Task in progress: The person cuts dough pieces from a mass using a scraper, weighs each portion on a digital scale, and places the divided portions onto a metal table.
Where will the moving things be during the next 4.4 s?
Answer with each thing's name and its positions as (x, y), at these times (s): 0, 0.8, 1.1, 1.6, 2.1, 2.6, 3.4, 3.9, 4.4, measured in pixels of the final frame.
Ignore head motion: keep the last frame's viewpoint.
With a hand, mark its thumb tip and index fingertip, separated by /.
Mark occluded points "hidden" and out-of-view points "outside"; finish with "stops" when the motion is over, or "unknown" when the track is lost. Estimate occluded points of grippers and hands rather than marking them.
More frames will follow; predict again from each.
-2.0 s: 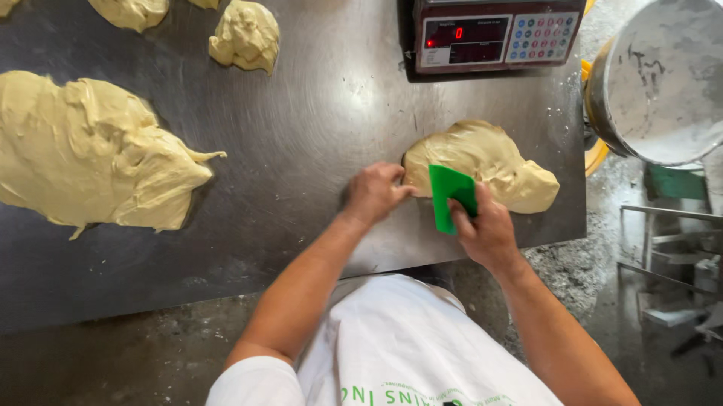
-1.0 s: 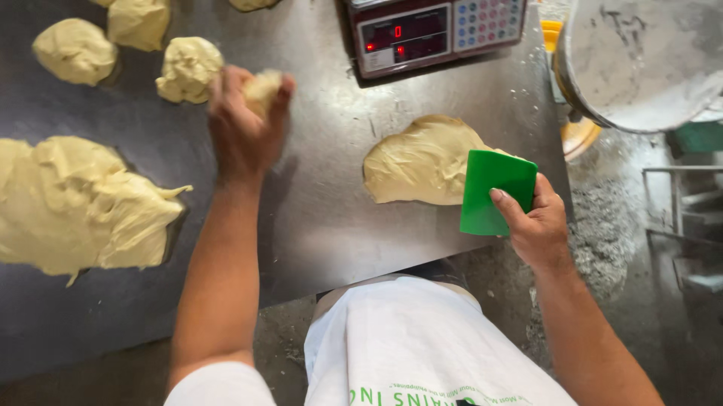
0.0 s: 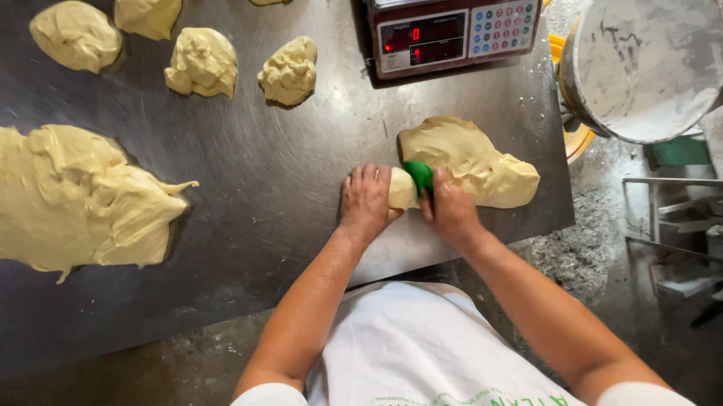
green plastic dough scraper: (419, 176) (514, 215) (488, 217) (464, 119) outside (552, 101) (510, 174) (494, 190) (477, 192)
smaller slab of yellow dough: (469, 164) (469, 164) (480, 180) (470, 156) (470, 156) (470, 156) (470, 156) (470, 156) (467, 182)
yellow dough portion: (399, 188) outside outside outside outside outside outside outside hidden
left hand: (399, 210)/(383, 168) (401, 68)/(384, 62) (411, 165)/(407, 152) (380, 67)/(373, 47) outside (440, 164)/(423, 144) outside outside (426, 198)/(428, 126)
right hand: (420, 182)/(427, 159) (512, 214)/(516, 205) (487, 220)/(493, 205) (468, 118)/(475, 101) outside (559, 95)/(563, 79) (519, 170)/(518, 167) (501, 188)/(499, 182) (480, 190)/(496, 175)

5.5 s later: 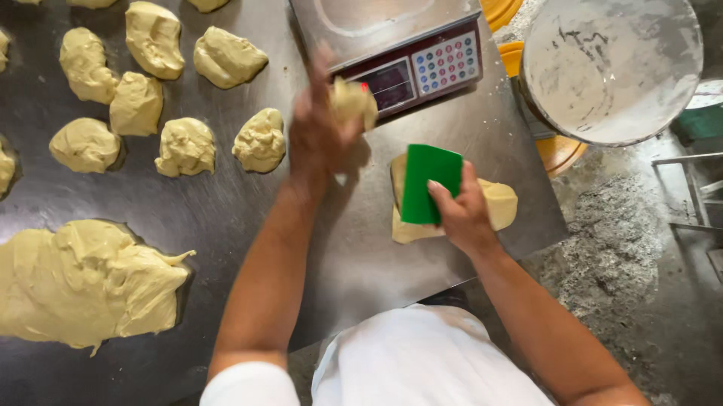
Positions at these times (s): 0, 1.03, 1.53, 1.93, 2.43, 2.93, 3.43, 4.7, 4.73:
green plastic dough scraper: (430, 184) (446, 222) outside outside (543, 147) (499, 148) (480, 168) (440, 190) (436, 177)
smaller slab of yellow dough: (452, 203) (460, 180) (437, 186) stops
yellow dough portion: (351, 105) outside outside outside outside (267, 1) outside hidden hidden
left hand: (357, 116)/(331, 82) (409, 203)/(400, 193) (340, 18)/(331, 2) (340, 51)/(343, 57) (382, 61)/(341, 26) (234, 2)/outside (12, 160)/outside (420, 205)/(413, 172) (419, 204)/(413, 171)
right hand: (432, 186)/(438, 170) (449, 230)/(454, 216) outside outside (550, 144)/(553, 129) (507, 145)/(507, 140) (485, 166)/(482, 151) (435, 195)/(450, 182) (430, 190)/(445, 176)

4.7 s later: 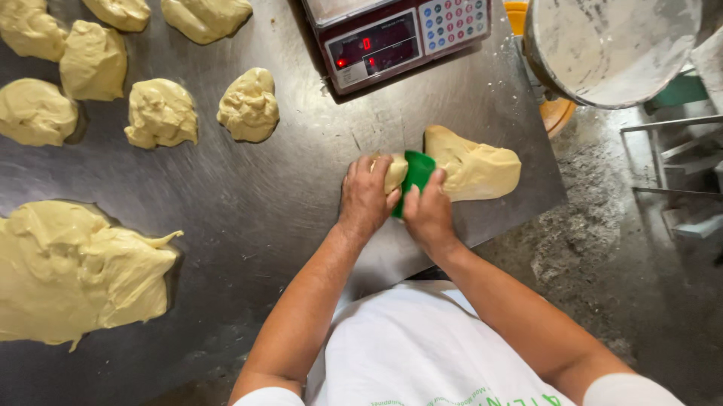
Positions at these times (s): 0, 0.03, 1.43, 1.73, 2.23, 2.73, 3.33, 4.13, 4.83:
green plastic dough scraper: (416, 178) (412, 165) (441, 171) outside outside (537, 98) (524, 130) outside (578, 150)
smaller slab of yellow dough: (472, 166) (472, 166) (472, 166) (472, 166) (472, 166) (483, 171) (457, 153) stops
yellow dough portion: (391, 173) (388, 173) outside stops
left hand: (396, 194)/(389, 161) (395, 193)/(388, 159) (377, 174)/(362, 160) outside outside (445, 204)/(443, 177) outside outside outside
right hand: (411, 184)/(425, 170) (406, 178)/(421, 164) (445, 182)/(448, 168) outside outside (539, 104)/(547, 83) (527, 139)/(530, 131) outside (578, 151)/(579, 147)

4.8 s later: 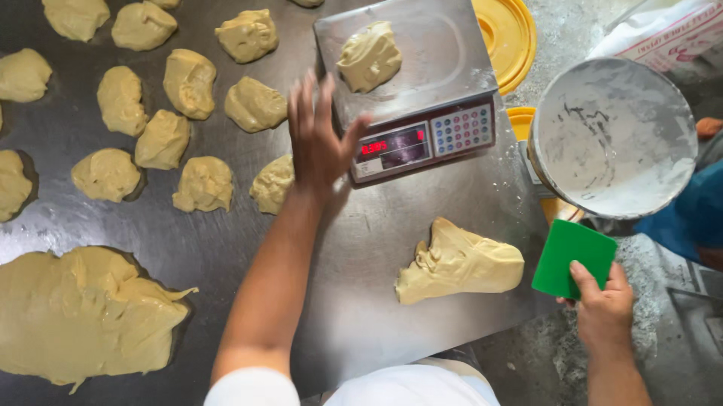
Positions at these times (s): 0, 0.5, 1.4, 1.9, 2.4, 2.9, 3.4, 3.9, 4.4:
green plastic dough scraper: (573, 261) (528, 239) (442, 247) (500, 270) (427, 234) (465, 259) (572, 316) (466, 297) (445, 140)
smaller slab of yellow dough: (459, 265) (459, 265) (459, 265) (459, 265) (459, 265) (459, 265) (504, 283) (484, 281) (473, 275)
yellow dough portion: (368, 56) (309, 33) (74, 200) hidden hidden hidden hidden hidden hidden
yellow dough portion: hidden hidden hidden hidden (425, 262) (380, 83) (395, 84) (395, 84) (383, 67)
left hand: (368, 121)/(332, 85) (272, 20)/(287, 7) (74, 180)/(53, 157) (328, 246)/(303, 219) (427, 279)/(421, 249) (390, 77)/(366, 65) (461, 247)/(456, 230) (428, 258)/(425, 235) (402, 97)/(375, 73)
right hand: (573, 262)/(575, 257) (533, 244)/(533, 238) (445, 250)/(446, 241) (495, 277)/(506, 260) (435, 254)/(440, 233) (465, 264)/(469, 245) (565, 320)/(578, 307) (468, 306)/(481, 285) (449, 154)/(460, 134)

